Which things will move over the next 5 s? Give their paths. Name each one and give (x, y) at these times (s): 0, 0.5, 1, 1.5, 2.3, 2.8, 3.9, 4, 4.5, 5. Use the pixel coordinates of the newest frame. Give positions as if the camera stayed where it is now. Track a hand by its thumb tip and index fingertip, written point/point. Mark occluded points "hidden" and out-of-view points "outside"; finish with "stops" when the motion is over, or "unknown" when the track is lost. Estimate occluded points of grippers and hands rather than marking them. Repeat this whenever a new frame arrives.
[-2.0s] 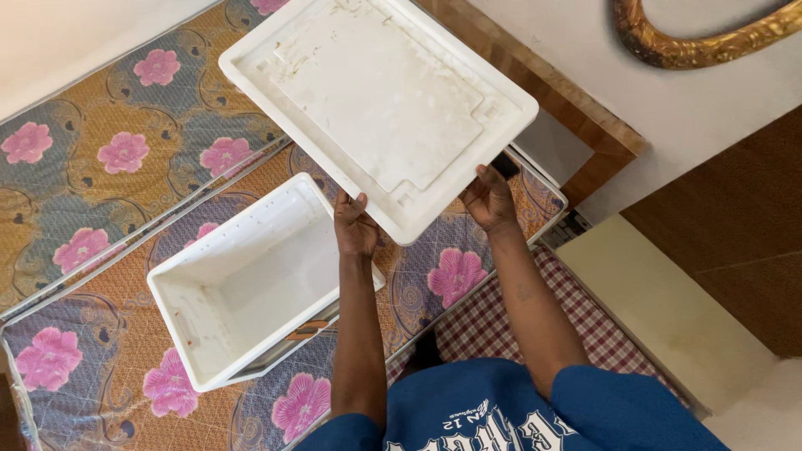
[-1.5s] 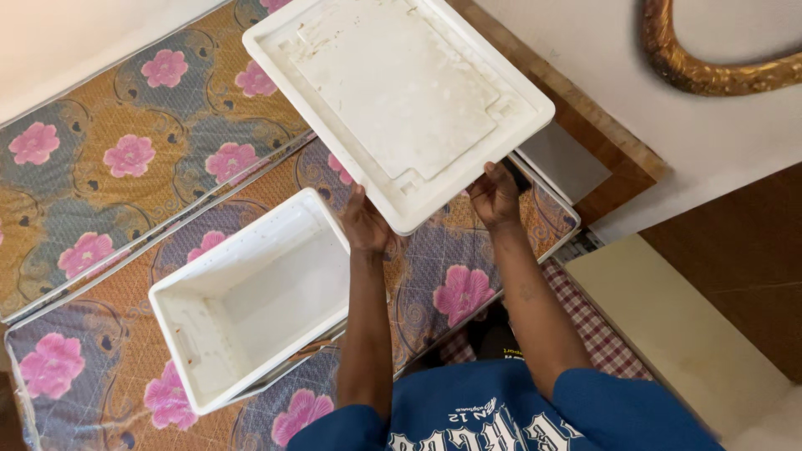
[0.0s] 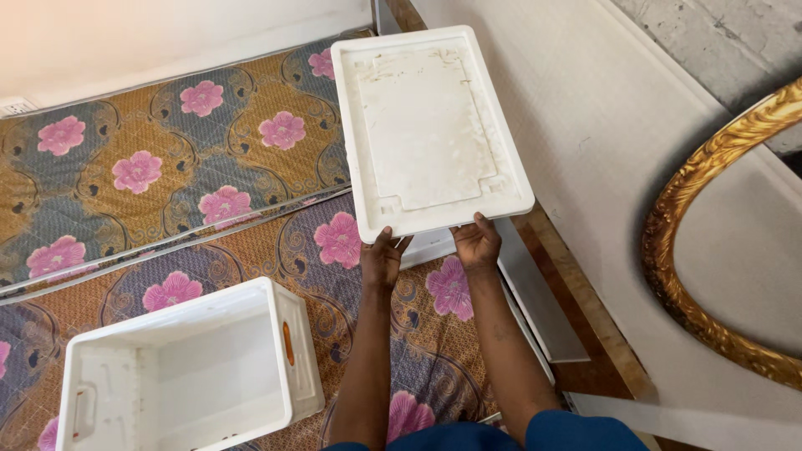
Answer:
white plastic lid: (426, 130) (406, 124) (409, 143) (408, 156) (405, 162) (409, 164) (415, 178) stops
left hand: (388, 230)/(383, 215) (384, 222)/(378, 206) (388, 224)/(382, 214) (389, 228)/(383, 221) (386, 232)/(384, 231) (383, 236)/(386, 244) (338, 239)/(355, 220) (329, 247)/(350, 225) (261, 312)/(292, 277) (209, 378)/(247, 326)
right hand: (477, 216)/(477, 200) (470, 198)/(474, 186) (463, 198)/(468, 191) (457, 199)/(462, 197) (453, 210)/(459, 210) (455, 211)/(457, 215) (450, 211)/(449, 202) (444, 216)/(443, 205) (407, 287)/(413, 259) (399, 365)/(402, 318)

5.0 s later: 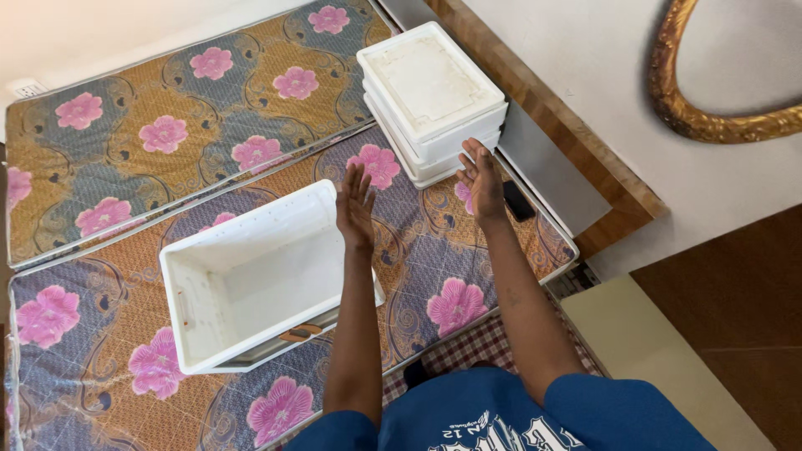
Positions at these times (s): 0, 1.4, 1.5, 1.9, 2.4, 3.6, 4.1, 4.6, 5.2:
white rectangular plastic rim frame: (263, 276) (263, 276) (263, 276) (263, 276) (263, 276) (263, 276) (280, 267) stops
white collapsible storage box: (269, 283) (269, 283) (269, 283) (269, 283) (269, 283) (269, 283) (290, 273) stops
left hand: (340, 189)/(351, 163) (213, 396)/(235, 334) (191, 410)/(213, 347) outside/(136, 391) (112, 443)/(141, 389) (181, 351)/(177, 337) (196, 353)/(187, 352) (205, 356)/(196, 358) (204, 359)/(195, 361)
right hand: (485, 151)/(471, 140) (508, 263)/(478, 227) (484, 275)/(459, 236) (394, 330)/(398, 291) (363, 335)/(374, 298) (366, 269)/(378, 246) (377, 267)/(386, 256) (382, 271)/(388, 262) (385, 272)/(388, 264)

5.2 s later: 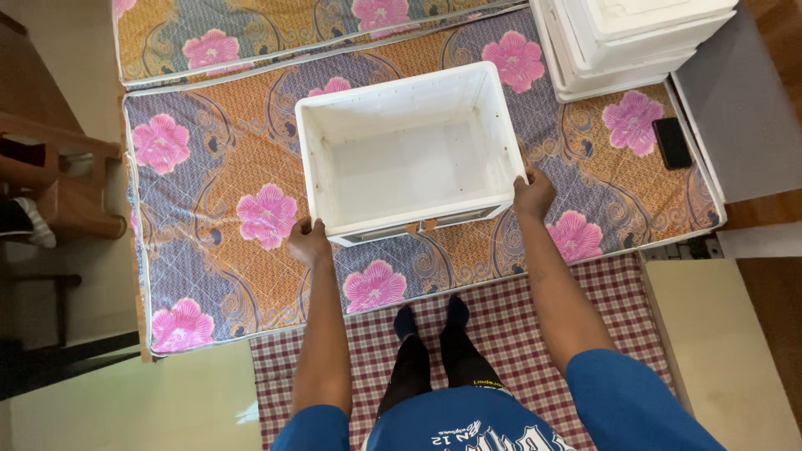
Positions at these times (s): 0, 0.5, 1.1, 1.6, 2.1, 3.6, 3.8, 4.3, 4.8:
left hand: (319, 221)/(309, 221) (318, 221)/(307, 220) (318, 223)/(309, 217) (319, 223)/(303, 215) (325, 226)/(305, 213) (325, 227)/(305, 214) (326, 228)/(307, 211) (330, 231)/(309, 214) (333, 234)/(309, 214)

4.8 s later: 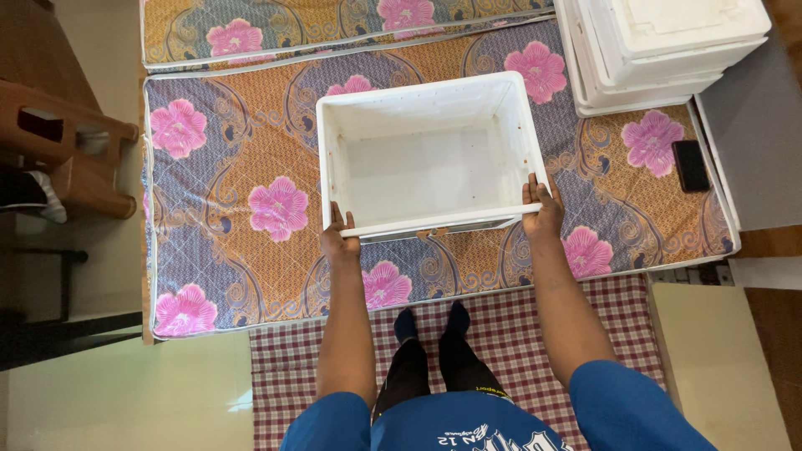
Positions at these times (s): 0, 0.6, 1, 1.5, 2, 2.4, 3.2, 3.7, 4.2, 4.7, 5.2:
white rectangular plastic rim frame: (431, 153) (431, 154) (430, 155) (428, 153) (425, 154) (426, 152) (424, 153) (423, 149) (432, 147) (443, 128) (449, 116)
left hand: (345, 228)/(322, 207) (341, 226)/(322, 207) (342, 225)/(322, 205) (343, 224)/(320, 204) (344, 226)/(323, 205) (344, 225)/(321, 205) (344, 226)/(321, 203) (343, 227)/(319, 207) (330, 219)/(324, 202) (352, 203)/(351, 190) (422, 201)/(415, 183)
right hand: (540, 184)/(546, 173) (541, 185)/(545, 173) (542, 185)/(546, 173) (547, 182)/(548, 175) (547, 182)/(549, 172) (546, 182)/(549, 171) (547, 183)/(547, 172) (546, 181)/(548, 170) (553, 187)/(556, 175) (569, 192)/(573, 178) (571, 206)/(583, 188)

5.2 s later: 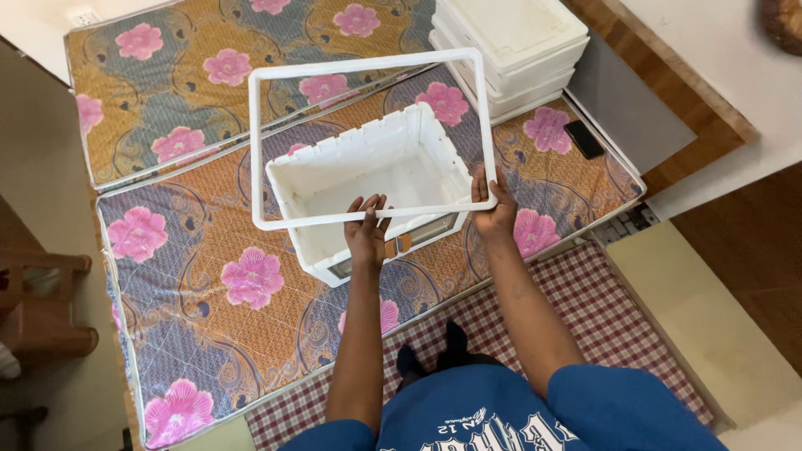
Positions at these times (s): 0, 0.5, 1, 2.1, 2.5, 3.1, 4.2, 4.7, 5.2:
white rectangular plastic rim frame: (372, 138) (390, 128) (419, 118) (545, 113) (554, 112) (556, 61) outside outside outside
left hand: (370, 209)/(361, 199) (360, 204)/(358, 189) (381, 201)/(368, 179) (550, 227)/(537, 209) (577, 247)/(541, 212) (551, 202)/(529, 167) (554, 132)/(531, 114) (563, 91)/(534, 86) (553, 78)/(526, 73)
right hand: (491, 183)/(496, 168) (510, 173)/(504, 164) (535, 181)/(531, 172) (657, 204)/(649, 191) (657, 202)/(650, 193) (647, 163)/(644, 159) (636, 99)/(635, 94) (626, 55)/(624, 52) (617, 49)/(611, 48)

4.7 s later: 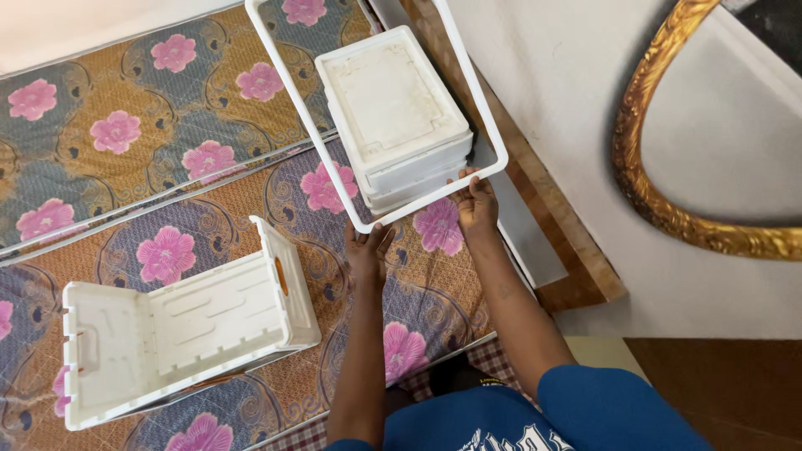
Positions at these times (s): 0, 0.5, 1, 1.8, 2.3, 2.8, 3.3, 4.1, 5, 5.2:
white rectangular plastic rim frame: (378, 81) (382, 57) (375, 73) (390, 98) (393, 102) (390, 106) (400, 103) stops
left hand: (378, 227)/(355, 212) (381, 202)/(359, 188) (372, 186)/(356, 174) (374, 184)/(363, 176) (374, 181)/(351, 177) (371, 188)/(350, 190) (358, 185)/(355, 189) (300, 223)/(309, 196) outside/(111, 443) outside
right hand: (473, 178)/(475, 171) (476, 162)/(475, 156) (460, 148)/(462, 143) (453, 155)/(455, 152) (453, 154)/(455, 153) (453, 150)/(452, 158) (462, 147)/(457, 152) (465, 147)/(446, 138) (326, 352)/(316, 301) (279, 411)/(273, 350)

